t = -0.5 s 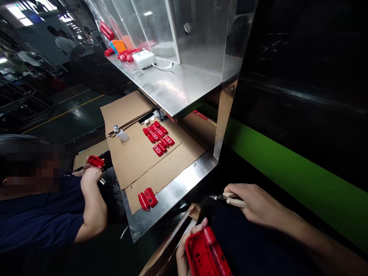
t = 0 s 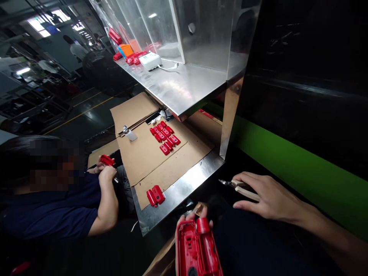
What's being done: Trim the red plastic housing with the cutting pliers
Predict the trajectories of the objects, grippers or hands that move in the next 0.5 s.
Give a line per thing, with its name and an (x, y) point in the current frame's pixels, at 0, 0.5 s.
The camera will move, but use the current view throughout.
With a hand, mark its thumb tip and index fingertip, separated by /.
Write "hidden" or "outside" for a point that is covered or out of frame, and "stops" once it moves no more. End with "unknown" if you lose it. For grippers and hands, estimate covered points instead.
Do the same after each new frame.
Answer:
cream-handled cutting pliers: (237, 187) (203, 260)
right hand: (234, 201)/(232, 185) outside/(183, 232)

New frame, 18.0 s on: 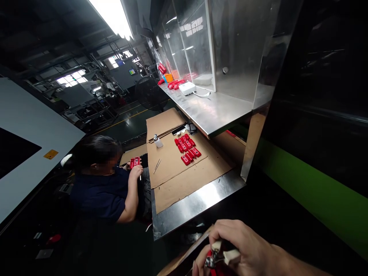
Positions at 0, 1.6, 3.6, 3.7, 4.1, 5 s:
red plastic housing: (216, 268) (215, 267) hidden hidden hidden outside
cream-handled cutting pliers: (219, 255) (256, 240) (199, 271) (199, 272) (200, 273) (204, 271)
left hand: (130, 160)/(143, 153) (137, 173)/(153, 166) unknown
right hand: (218, 261)/(219, 254) (258, 243)/(255, 247) outside/(186, 259) outside/(190, 260) (196, 275)/(193, 261) outside/(190, 245)

